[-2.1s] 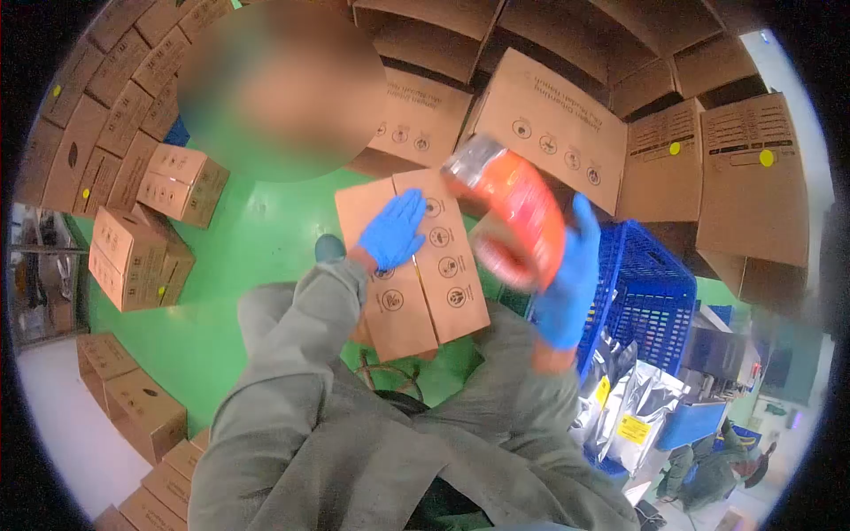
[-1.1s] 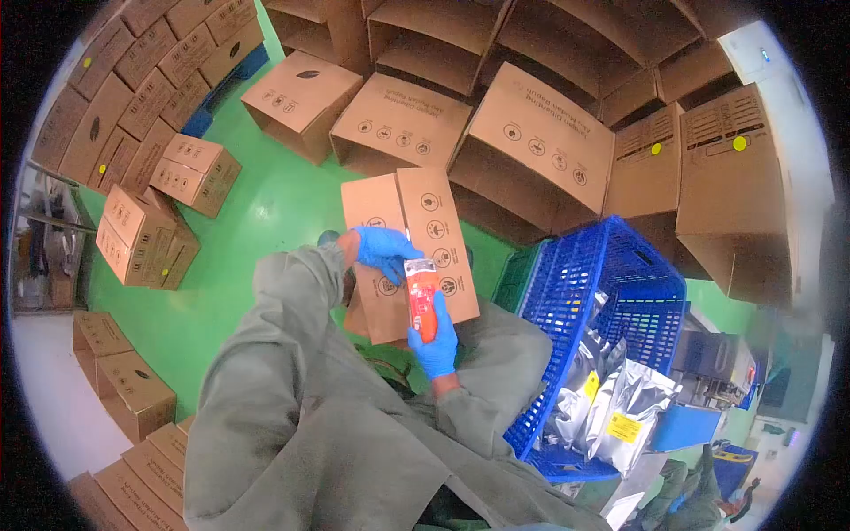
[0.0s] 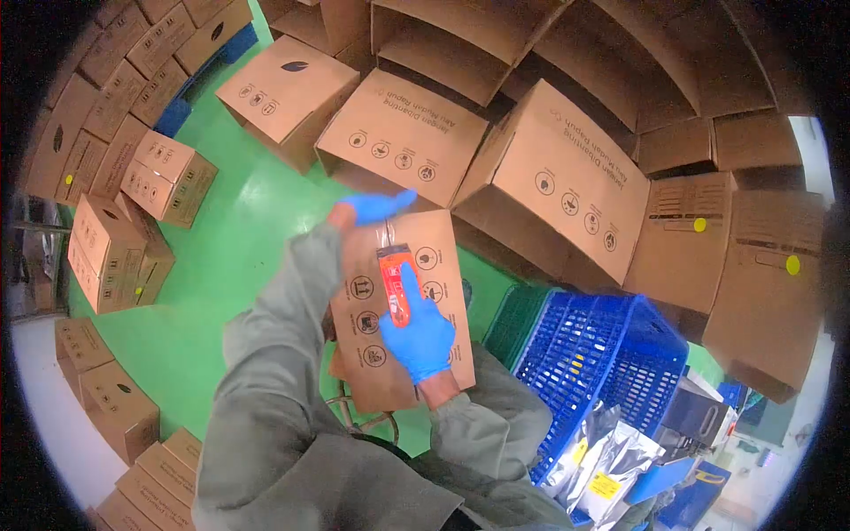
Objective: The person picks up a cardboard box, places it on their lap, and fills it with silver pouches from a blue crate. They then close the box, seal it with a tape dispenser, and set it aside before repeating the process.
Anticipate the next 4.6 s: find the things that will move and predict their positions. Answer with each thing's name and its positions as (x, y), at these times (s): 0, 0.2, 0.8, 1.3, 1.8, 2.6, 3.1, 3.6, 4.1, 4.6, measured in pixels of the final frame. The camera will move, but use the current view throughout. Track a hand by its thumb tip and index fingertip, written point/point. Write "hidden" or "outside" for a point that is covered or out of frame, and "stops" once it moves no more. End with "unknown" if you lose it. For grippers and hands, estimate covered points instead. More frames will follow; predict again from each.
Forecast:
orange tape dispenser: (397, 281) (393, 283) (424, 410) (396, 376) (585, 317) (610, 202) stops
printed cardboard box: (402, 308) (399, 314) (402, 327) (400, 316) (403, 278) (400, 294) (164, 166) (133, 167) stops
printed cardboard box: (401, 139) (401, 139) (401, 139) (401, 139) (401, 139) (401, 139) (401, 139) (401, 139) (348, 147) (335, 324)
left hand: (414, 204)/(388, 208) (420, 219)/(387, 228) (392, 418)/(419, 371) (411, 408)/(429, 362) (415, 402)/(419, 379) (294, 260)/(311, 251) (71, 209)/(88, 187) (353, 167)/(356, 169) (338, 123)/(341, 127) (341, 436)/(347, 415)
right hand: (392, 318)/(412, 268) (389, 317)/(410, 266) (417, 442)/(436, 402) (394, 384)/(403, 367) (549, 356)/(593, 333) (481, 320)/(459, 304) (205, 176)/(195, 174) (359, 347)/(356, 352) (432, 369)/(417, 363) (623, 503)/(625, 493)

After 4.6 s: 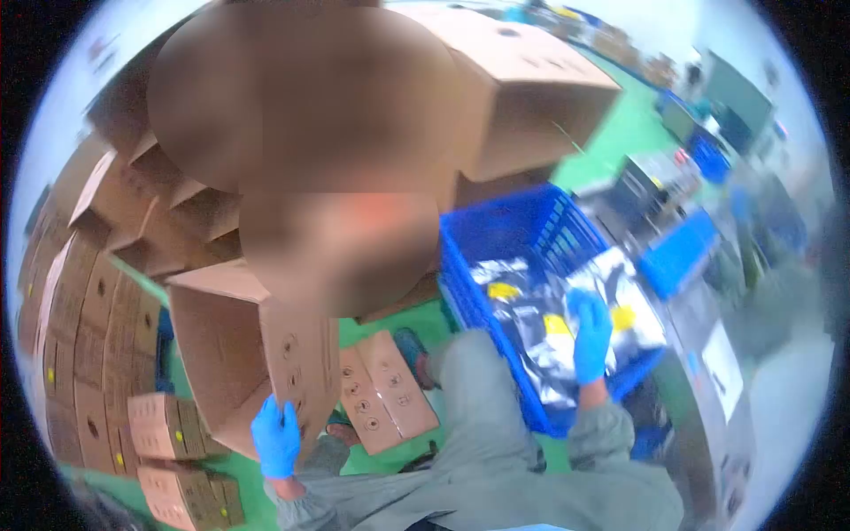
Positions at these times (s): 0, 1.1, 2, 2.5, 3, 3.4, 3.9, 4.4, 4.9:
printed cardboard box: (255, 356) (369, 381) stops
silver pouch with yellow label: (611, 303) (575, 287) (344, 401) (353, 395) (341, 404) stops
silver pouch with yellow label: hidden hidden (581, 329) (592, 316) (438, 306) (353, 332) (393, 362) (400, 376) (402, 390)
silver pouch with yellow label: hidden hidden (544, 344) (544, 344) (544, 344) (544, 344) (544, 344) (548, 327) (475, 264)
left hand: (290, 406)/(285, 392) (429, 411)/(419, 362) (335, 415)/(318, 407) (348, 416)/(336, 407) (418, 382)/(411, 349) (353, 361)/(350, 351) (384, 392)/(374, 389) (392, 403)/(386, 399) (418, 365)/(415, 333)
right hand: (582, 305)/(575, 299) (604, 318)/(622, 307) (373, 425)/(377, 414) (593, 339)/(610, 336) (517, 335)/(515, 333) (382, 370)/(380, 344) (422, 369)/(428, 351) (560, 338)/(575, 346) (502, 355)/(517, 315)

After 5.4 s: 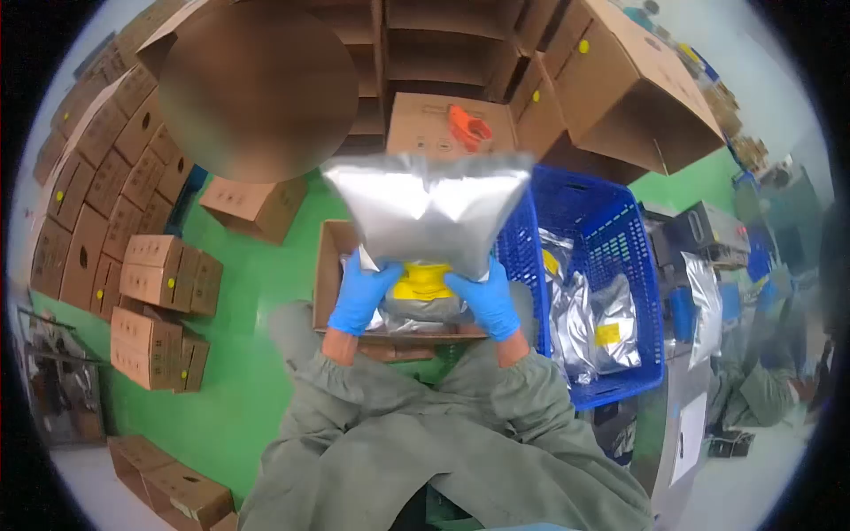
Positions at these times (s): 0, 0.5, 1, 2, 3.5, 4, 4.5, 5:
silver pouch with yellow label: (425, 226) (377, 271) (375, 290) (396, 295) (396, 295) (396, 295) hidden hidden
silver pouch with yellow label: (703, 305) (703, 305) (607, 308) (440, 203) (450, 273) (450, 273) hidden hidden
silver pouch with yellow label: (575, 325) (575, 325) (575, 325) (575, 325) (547, 250) (413, 207) (388, 289) (383, 280)
left hand: (399, 266)/(392, 249) (351, 291)/(346, 282) (369, 324)/(357, 309) (410, 241)/(402, 209) (505, 275)/(514, 257) (385, 226)/(376, 205) (346, 329)/(344, 318) (320, 263)/(315, 257)
right hand: (444, 277)/(448, 252) (401, 305)/(407, 305) (609, 319)/(639, 314) (454, 257)/(464, 225) (592, 321)/(605, 280) (445, 241)/(452, 214) (398, 274)/(399, 245) (412, 296)/(408, 272)

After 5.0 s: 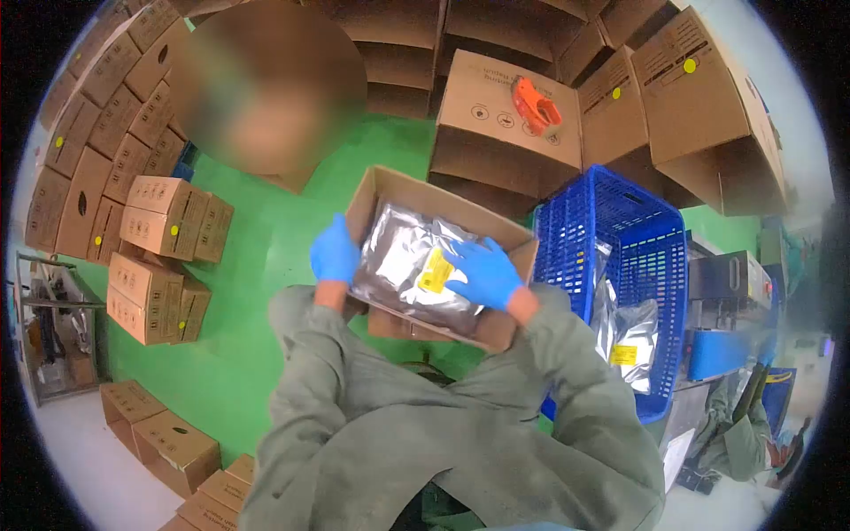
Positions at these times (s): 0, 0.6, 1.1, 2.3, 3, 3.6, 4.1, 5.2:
orange tape dispenser: (535, 106) (535, 106) (535, 106) (530, 99) (450, 289) (418, 229) (407, 208) (436, 317)
printed cardboard box: (432, 260) (428, 242) (429, 237) (420, 242) (420, 242) (420, 242) (422, 260) (420, 231)
silver pouch with yellow label: (418, 268) (417, 221) (433, 236) hidden hidden hidden hidden hidden
left hand: (347, 235)/(342, 227) (435, 277)/(411, 240) (450, 221)/(437, 159) (422, 215)/(415, 185) (437, 222)/(428, 211) (391, 139)/(388, 149) (399, 175)/(384, 178) (418, 310)/(442, 274)
right hand: (448, 290)/(446, 261) (434, 246)/(435, 247) (484, 233)/(501, 205) (527, 111)/(538, 88) (443, 307)/(468, 266) (412, 249)/(430, 206) (399, 213)/(414, 180) (432, 335)/(445, 310)

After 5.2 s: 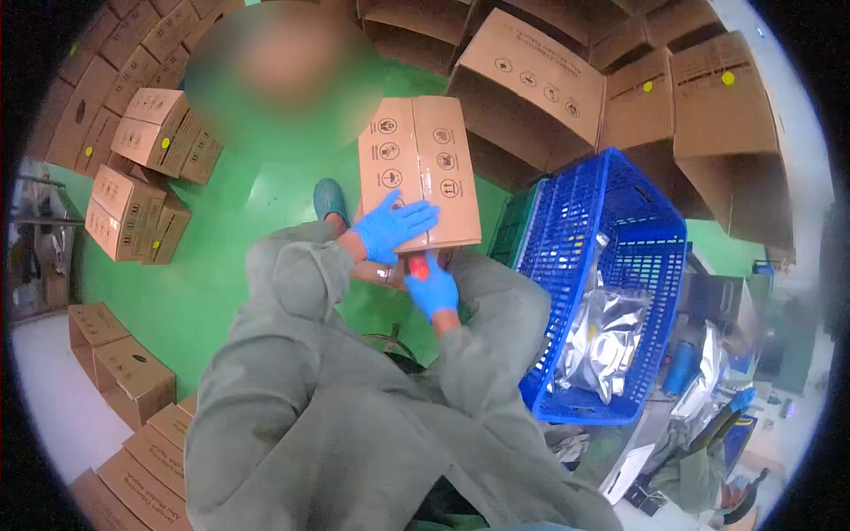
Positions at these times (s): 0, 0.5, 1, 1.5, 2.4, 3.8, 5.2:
orange tape dispenser: (418, 267) (547, 168) (577, 82) stops
printed cardboard box: (418, 175) (420, 180) (423, 187) (367, 171) (126, 115) stops
printed cardboard box: (289, 62) (289, 62) (289, 62) (289, 62) (289, 62) (435, 210) (425, 213)
silver pouch with yellow label: hidden hidden hidden hidden hidden (668, 364) (417, 223)
left hand: (402, 253)/(434, 219) (407, 294)/(414, 281) (357, 111)/(357, 114) (231, 140)/(243, 135) (279, 83)/(270, 96) (335, 267)/(344, 253) (405, 262)/(402, 232)
right hand: (411, 283)/(429, 260) (528, 178)/(549, 142) (521, 181)/(519, 174) (442, 168)/(416, 160) (408, 214)/(403, 221) (669, 388)/(669, 382) (622, 330)/(660, 332)

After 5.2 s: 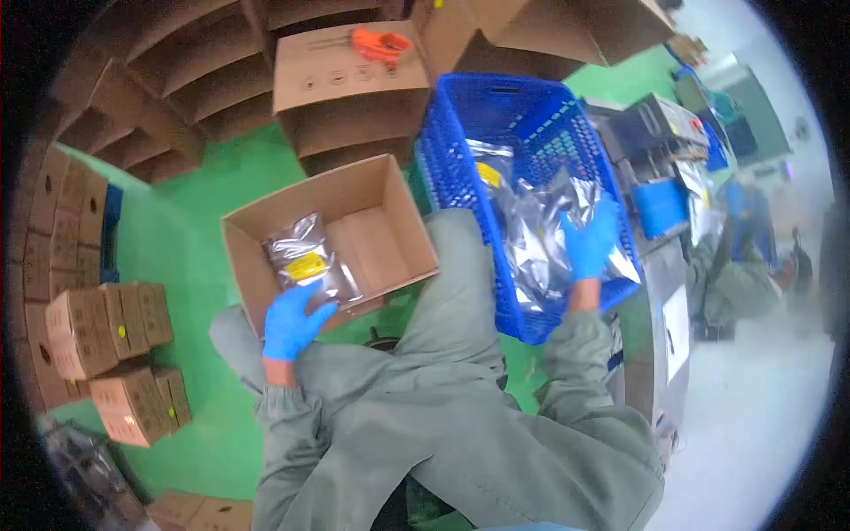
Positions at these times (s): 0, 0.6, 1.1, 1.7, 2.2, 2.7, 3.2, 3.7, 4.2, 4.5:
silver pouch with yellow label: (574, 226) (501, 226) (367, 124) (365, 248) (365, 259) stops
silver pouch with yellow label: (699, 199) (699, 199) (699, 199) (589, 218) (583, 196) (253, 319) (164, 322) (282, 285) (306, 260) (303, 263)
left hand: (327, 301)/(311, 280) (414, 258)/(418, 234) (319, 218)/(281, 171) (355, 291)/(338, 280) (372, 256)/(361, 235) (328, 239)/(320, 226) (283, 226)/(275, 214) (282, 286)/(270, 281) (297, 305)/(292, 280) (295, 293)/(286, 282)
right hand: (556, 221)/(594, 197) (535, 309)/(533, 263) (375, 211)/(382, 171) (568, 228)/(600, 213) (600, 235)/(619, 226) (369, 222)/(358, 215) (320, 218)/(329, 206) (334, 276)/(343, 264) (590, 236)/(617, 231) (598, 237)/(616, 239)

